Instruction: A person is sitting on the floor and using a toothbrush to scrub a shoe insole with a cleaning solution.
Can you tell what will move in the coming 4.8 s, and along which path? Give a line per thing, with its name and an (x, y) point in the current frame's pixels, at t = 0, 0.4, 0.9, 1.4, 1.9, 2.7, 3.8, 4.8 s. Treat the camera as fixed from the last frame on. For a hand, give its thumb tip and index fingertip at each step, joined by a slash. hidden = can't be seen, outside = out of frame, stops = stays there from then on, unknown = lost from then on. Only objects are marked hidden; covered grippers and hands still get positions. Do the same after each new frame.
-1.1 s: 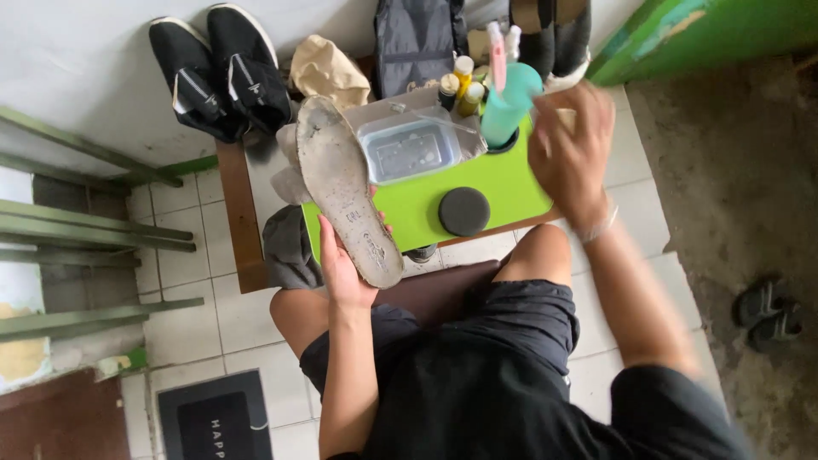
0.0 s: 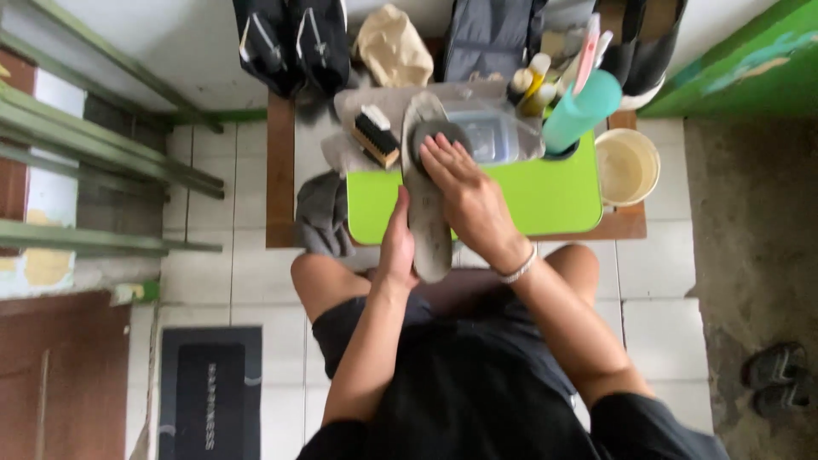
worn gray shoe insole: (426, 189) (401, 171) (399, 159) (372, 142) (379, 134) (403, 147) (397, 141) (412, 168)
round black sponge: (440, 146) (414, 229) (461, 153) (407, 251) (458, 263) (473, 237) (507, 188) (438, 189)
left hand: (392, 183)/(427, 176) (368, 184)/(406, 184) (366, 172)/(406, 172) (328, 159)/(399, 152) (382, 181)/(383, 150) (395, 185)/(398, 180) (355, 156)/(405, 141) (376, 176)/(410, 162)
right hand: (454, 178)/(417, 147) (418, 252)/(394, 233) (473, 159)/(451, 135) (415, 272)/(384, 271) (484, 253)/(458, 252) (443, 261)/(500, 194) (483, 186)/(514, 177) (421, 181)/(454, 169)

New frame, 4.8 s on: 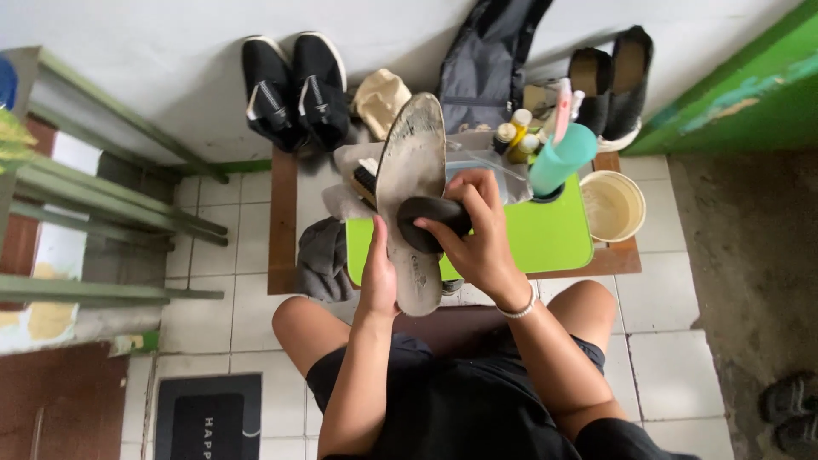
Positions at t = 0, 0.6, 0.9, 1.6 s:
worn gray shoe insole: (409, 202) (428, 225) (412, 230) (437, 240)
round black sponge: (433, 222) (457, 199) (511, 191) hidden
left hand: (375, 211)/(408, 196) (392, 213)/(449, 216) (361, 207)/(442, 216) (395, 226)/(458, 240)
right hand: (417, 216)/(447, 204) (443, 188)/(472, 181) (503, 184)/(523, 189) (456, 182)/(464, 169)

